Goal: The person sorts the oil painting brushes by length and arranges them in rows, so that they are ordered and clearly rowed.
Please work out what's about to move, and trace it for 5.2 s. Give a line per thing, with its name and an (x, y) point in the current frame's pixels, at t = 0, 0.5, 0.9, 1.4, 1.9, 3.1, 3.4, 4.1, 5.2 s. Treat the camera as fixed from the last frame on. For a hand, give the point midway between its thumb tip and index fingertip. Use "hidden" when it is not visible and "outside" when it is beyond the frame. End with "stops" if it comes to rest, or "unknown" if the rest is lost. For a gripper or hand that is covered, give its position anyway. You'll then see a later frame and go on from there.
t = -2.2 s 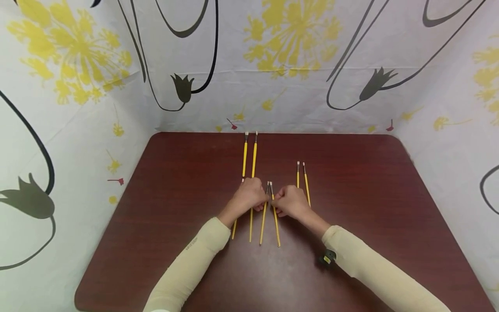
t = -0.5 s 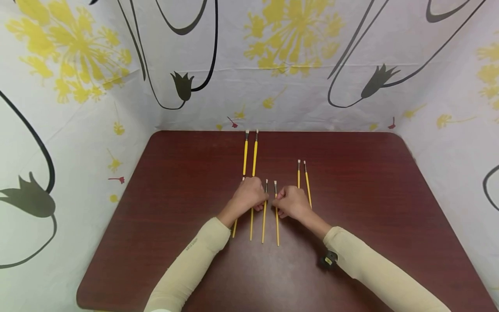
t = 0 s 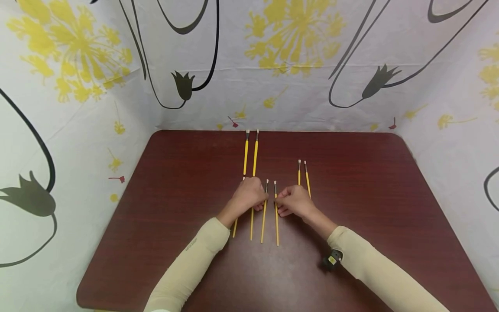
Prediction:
yellow paintbrush: (264, 211) (266, 211) (267, 212) (262, 225) stops
left hand: (268, 200) (269, 200) (269, 201) (268, 197) (262, 170) (305, 179) (304, 179) (307, 178) (304, 174)
right hand: (281, 201) (281, 201) (282, 200) (289, 193) (309, 185) (315, 179) (314, 179) (313, 181) (311, 184)

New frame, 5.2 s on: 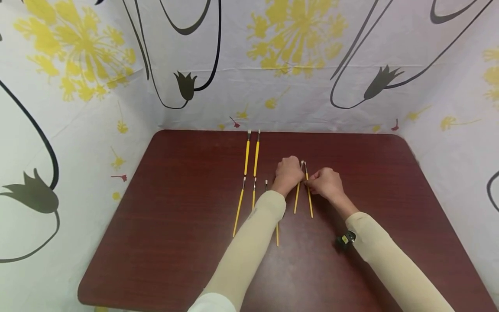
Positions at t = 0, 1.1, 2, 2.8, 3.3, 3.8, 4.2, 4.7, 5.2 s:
yellow paintbrush: (298, 188) (302, 192) (293, 201) (290, 207) (289, 212) stops
yellow paintbrush: (309, 190) (308, 192) (304, 200) (300, 208) (301, 214) stops
left hand: (305, 174) (308, 181) (300, 189) (295, 198) (294, 203) stops
right hand: (312, 185) (312, 184) (308, 190) (306, 198) (305, 205) stops

